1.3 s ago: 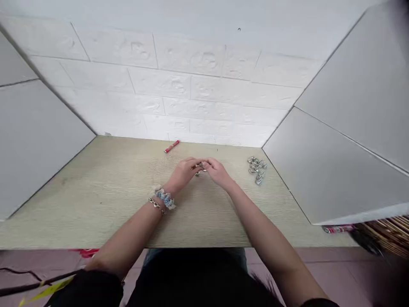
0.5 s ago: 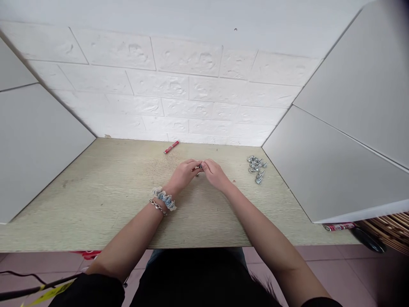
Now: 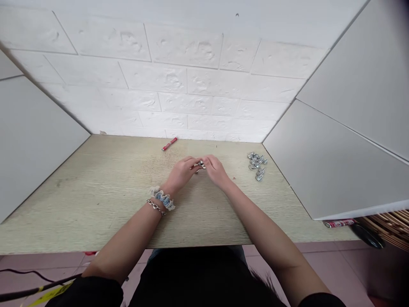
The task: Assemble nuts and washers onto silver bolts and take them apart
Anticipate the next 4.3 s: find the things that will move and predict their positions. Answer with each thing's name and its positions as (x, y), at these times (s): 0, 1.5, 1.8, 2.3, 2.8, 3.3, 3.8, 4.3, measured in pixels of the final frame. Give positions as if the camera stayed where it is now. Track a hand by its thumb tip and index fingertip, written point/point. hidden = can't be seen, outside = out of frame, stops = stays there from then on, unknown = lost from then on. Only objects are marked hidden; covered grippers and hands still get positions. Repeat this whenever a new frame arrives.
silver bolt: (198, 164) (200, 165) (201, 163) (198, 162) (198, 174) (192, 202) (195, 203) (196, 202)
left hand: (201, 167)/(203, 161) (200, 168)/(205, 161) (199, 167)/(204, 159) (198, 164)/(202, 158) (202, 177)/(205, 170) (196, 204)/(199, 197) (198, 205)/(201, 197) (200, 205)/(205, 198)
right hand: (204, 159)/(202, 166) (203, 160)/(204, 170) (203, 166)/(203, 160) (201, 159)/(200, 165) (201, 166)/(199, 180) (195, 201)/(192, 205) (199, 200)/(195, 202) (199, 201)/(198, 202)

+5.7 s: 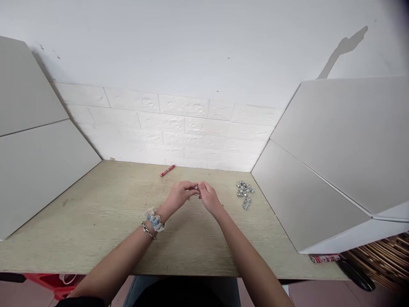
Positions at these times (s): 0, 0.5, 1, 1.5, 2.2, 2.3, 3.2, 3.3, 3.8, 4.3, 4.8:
silver bolt: (196, 188) (193, 191) (195, 193) (194, 194) (196, 193) (197, 195) (199, 197) (198, 196) (197, 195) (198, 196) (194, 192)
silver hex nut: hidden (195, 190) (197, 193) (198, 193) (198, 193) (199, 195) (201, 197) (200, 195) (199, 195) (200, 197) (196, 192)
right hand: (200, 183)/(198, 192) (195, 190)/(197, 187) (197, 191)/(198, 191) (196, 189)/(197, 192) (199, 188)/(200, 192) (202, 186)/(200, 195) (202, 185)/(203, 202) (200, 186)/(203, 201) (201, 187)/(198, 190) (202, 186)/(202, 202) (198, 188)/(198, 193)

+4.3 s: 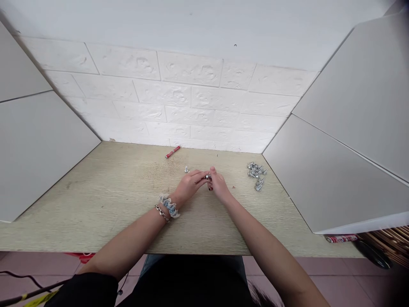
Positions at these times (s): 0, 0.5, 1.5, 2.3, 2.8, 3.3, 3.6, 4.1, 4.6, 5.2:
right hand: (212, 166)/(211, 183) (207, 169)/(207, 174) (209, 166)/(212, 181) (213, 165)/(211, 183) (208, 169)/(208, 176) (213, 165)/(207, 181) (209, 166)/(211, 182) (206, 171)/(207, 172) (212, 165)/(207, 176) (209, 168)/(209, 176)

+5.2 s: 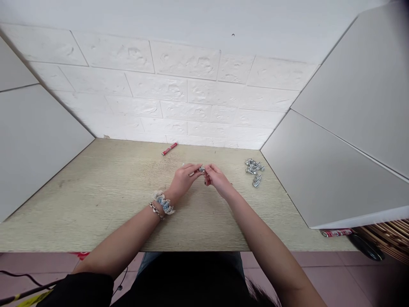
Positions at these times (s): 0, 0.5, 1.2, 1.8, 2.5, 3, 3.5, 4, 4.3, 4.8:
silver bolt: (201, 170) (201, 167) (199, 171) (204, 173) (202, 172) (200, 171) (201, 171) (203, 173) (201, 171) (187, 158)
silver hex nut: (203, 171) (205, 167) (202, 171) (207, 174) (205, 174) (202, 172) (203, 171) (206, 174) (205, 172) (196, 175)
left hand: (202, 173)/(203, 166) (203, 170)/(202, 167) (201, 168)/(198, 179) (205, 170)/(200, 181) (204, 169)/(198, 180) (202, 167)/(197, 178) (202, 167)/(196, 179) (205, 170)/(199, 181) (203, 167)/(198, 179) (186, 155)/(187, 164)
right hand: (206, 165)/(206, 173) (204, 170)/(207, 166) (204, 174)/(202, 173) (209, 163)/(210, 177) (204, 166)/(202, 176) (202, 174)/(206, 171) (201, 175)/(207, 173) (207, 165)/(209, 182) (207, 165)/(206, 172) (197, 177)/(196, 173)

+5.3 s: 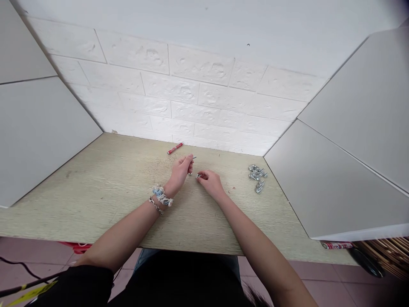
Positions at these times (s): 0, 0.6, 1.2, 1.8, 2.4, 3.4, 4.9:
silver bolt: (194, 159) (194, 158) (195, 158) (195, 159) (195, 159) (202, 167) (198, 166)
left hand: (193, 155)/(192, 164) (193, 156)/(193, 164) (193, 156)/(193, 165) (194, 156)/(194, 165) (194, 157)/(194, 165) (204, 164)/(201, 175) (202, 162)/(201, 171)
right hand: (198, 179)/(197, 176) (199, 179)/(197, 176) (197, 179)/(198, 177) (197, 179)/(196, 176) (198, 179)/(197, 177) (206, 172)/(202, 169) (208, 171)/(210, 168)

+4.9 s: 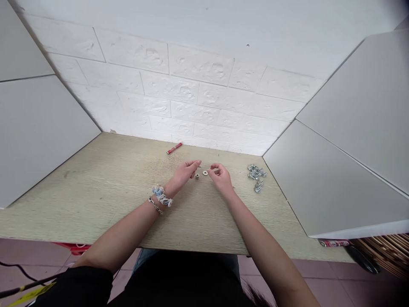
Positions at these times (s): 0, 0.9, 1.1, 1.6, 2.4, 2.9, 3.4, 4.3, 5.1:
silver bolt: (198, 165) (197, 165) (198, 165) (201, 169) (186, 153) (188, 169) (186, 168) (189, 166) (191, 167)
silver flat washer: (212, 168) (204, 172) stops
left hand: (201, 162)/(200, 171) (199, 159)/(202, 162) (199, 160)/(202, 163) (203, 165)/(207, 170) (189, 157)/(190, 155) (191, 175)/(185, 174) (191, 174)/(188, 171) (191, 170)/(190, 171) (188, 157)/(187, 165)
right hand: (208, 171)/(209, 168) (204, 174)/(204, 173) (205, 173)/(205, 173) (204, 173)/(203, 170) (209, 167)/(207, 167) (194, 165)/(192, 168) (192, 166)/(190, 170) (193, 166)/(192, 168) (253, 180)/(252, 178)

